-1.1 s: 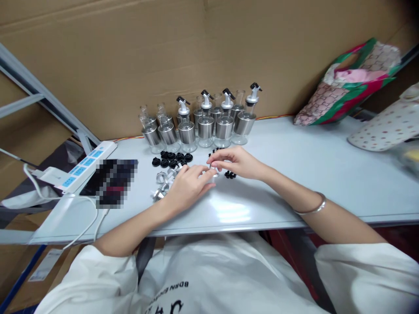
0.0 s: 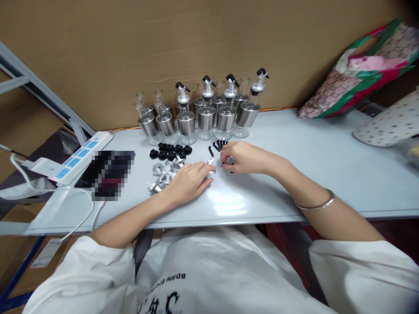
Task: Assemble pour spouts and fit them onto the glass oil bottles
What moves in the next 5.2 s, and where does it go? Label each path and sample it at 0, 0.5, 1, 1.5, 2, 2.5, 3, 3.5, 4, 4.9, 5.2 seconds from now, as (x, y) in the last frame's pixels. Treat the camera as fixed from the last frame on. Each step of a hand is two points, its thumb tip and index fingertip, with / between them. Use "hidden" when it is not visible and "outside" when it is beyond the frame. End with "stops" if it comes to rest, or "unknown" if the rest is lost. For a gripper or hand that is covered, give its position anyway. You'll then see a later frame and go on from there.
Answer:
small black plug: (224, 163) (215, 155) (214, 154) (214, 156) (213, 157) (212, 162) (214, 161) hidden hidden hidden hidden
left hand: (211, 179)/(213, 171) (211, 176)/(214, 165) (211, 177)/(215, 165) (213, 178)/(215, 167) (212, 180)/(216, 171) (208, 179)/(213, 176) (215, 183)/(215, 175) (217, 186)/(220, 175) (216, 185)/(215, 166) (170, 151)/(170, 153) (169, 149)/(168, 149)
right hand: (227, 164)/(226, 167) (221, 158)/(218, 158) (216, 154)/(212, 155) (215, 157)/(211, 157) (213, 159)/(211, 156) (212, 166)/(216, 161) (214, 162)/(205, 159) (217, 167)/(208, 166) (212, 161)/(208, 164) (215, 147)/(214, 151) (216, 145)/(216, 150)

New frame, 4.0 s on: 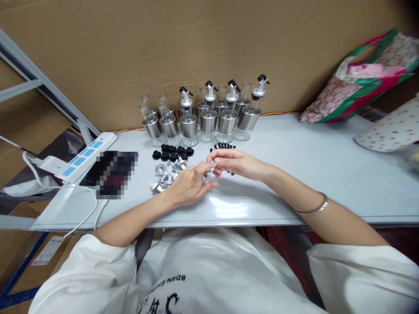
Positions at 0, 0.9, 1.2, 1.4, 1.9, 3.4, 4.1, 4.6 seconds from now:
silver pour spout body: (211, 168) (214, 158) (215, 157) (214, 150) (215, 154) (213, 157) stops
black rubber stopper: (174, 157) (175, 156) (176, 154) (179, 147) (195, 154) (206, 157) (206, 160) (207, 162)
left hand: (217, 186)/(216, 167) (172, 152)/(172, 154) (171, 150)/(171, 151) (174, 145)/(174, 146) (193, 147)/(189, 155) (202, 158)/(207, 153) (205, 164)/(212, 160) (207, 164)/(212, 160)
right hand: (213, 162)/(209, 165) (216, 149)/(215, 153) (217, 147)/(217, 152) (218, 147)/(218, 146) (218, 156)/(226, 152) (215, 159)/(214, 151) (214, 161)/(210, 154) (214, 162)/(215, 157)

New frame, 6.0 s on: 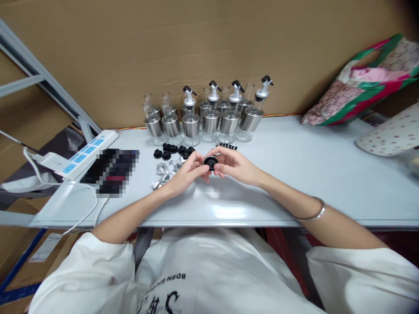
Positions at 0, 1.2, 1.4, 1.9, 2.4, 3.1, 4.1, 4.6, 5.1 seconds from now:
left hand: (211, 165)/(204, 165) (215, 170)/(205, 170) (216, 172)/(205, 172) (213, 176)/(205, 175) (209, 177)/(203, 176) (210, 175)/(202, 175) (211, 170)/(204, 162) (208, 174)/(205, 160) (209, 177)/(207, 163)
right hand: (211, 169)/(207, 160) (213, 169)/(207, 163) (214, 171)/(209, 165) (216, 175)/(212, 170) (215, 176)/(213, 172) (215, 175)/(211, 169) (213, 169)/(209, 162) (213, 169)/(213, 167) (223, 150)/(218, 152)

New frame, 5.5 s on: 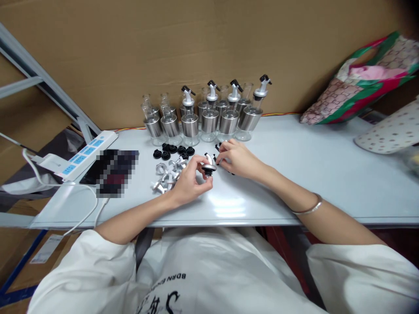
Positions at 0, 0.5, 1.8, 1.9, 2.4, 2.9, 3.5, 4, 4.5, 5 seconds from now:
black spout lever: (215, 158) (215, 158) (211, 148) (210, 148) (210, 151) (210, 153) (210, 156) (209, 157) (213, 159) (211, 153)
right hand: (221, 160)/(215, 163) (218, 162)/(219, 163) (215, 152)/(216, 155) (216, 151)/(216, 154) (216, 153)/(217, 156) (215, 157)/(217, 158) (205, 169)/(215, 167) (207, 170)/(216, 169) (203, 170)/(218, 168) (214, 156)/(219, 165)

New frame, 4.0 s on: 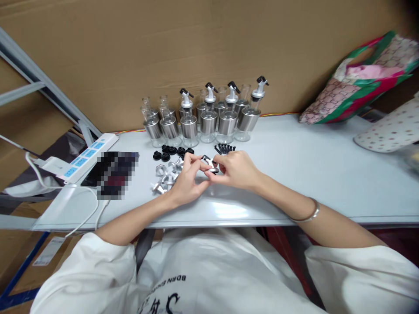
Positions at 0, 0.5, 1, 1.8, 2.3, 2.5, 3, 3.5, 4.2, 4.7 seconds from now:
silver pour spout body: (209, 165) (210, 165) (211, 164) (213, 165) (215, 166) (218, 170) (222, 172) (226, 178) stops
black rubber stopper: (213, 173) (212, 176) (212, 173) (213, 174) (215, 176) (218, 180) (224, 179) hidden hidden hidden
black spout lever: (207, 158) (211, 160) (209, 154) (211, 154) (213, 155) (215, 159) (218, 162) (219, 174) (219, 174) (219, 178)
left hand: (209, 178)/(210, 170) (214, 181)/(208, 173) (213, 178)/(210, 169) (215, 180)/(211, 168) (215, 179)/(212, 170) (219, 184)/(215, 173) (218, 181)/(211, 175) (216, 179)/(215, 170) (217, 178)/(215, 174) (220, 182)/(218, 181)
right hand: (206, 171)/(215, 170) (202, 171)/(217, 169) (213, 157)/(218, 166) (212, 149)/(218, 163) (212, 156)/(210, 161) (211, 158)/(212, 167) (213, 160)/(211, 169) (211, 167)/(215, 178) (209, 159)/(211, 175) (224, 179)/(213, 167)

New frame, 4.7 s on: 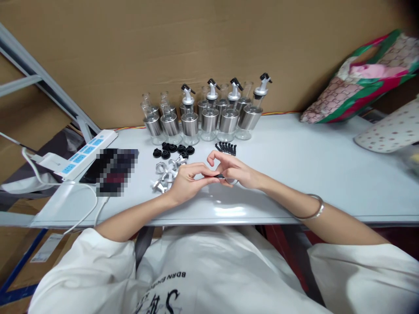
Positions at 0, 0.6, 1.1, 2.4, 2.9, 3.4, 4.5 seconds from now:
silver pour spout body: (226, 179) (222, 169) (219, 163) (215, 166) (218, 169) (216, 169) (228, 148)
black rubber stopper: hidden (229, 173) (227, 167) (224, 169) (227, 170) (226, 170) (234, 156)
black spout lever: (220, 176) (216, 162) (213, 155) (208, 162) (211, 165) (210, 165) (221, 143)
left hand: (221, 180)/(219, 179) (212, 167)/(212, 162) (210, 162)/(205, 161) (211, 168)/(204, 168) (214, 172)/(206, 174) (213, 171)/(206, 174) (170, 114)/(161, 96)
right hand: (225, 177)/(214, 165) (221, 160)/(215, 157) (229, 144)/(217, 155) (226, 145)/(214, 158) (230, 144)/(218, 162) (224, 148)/(218, 160) (217, 149)/(211, 141)

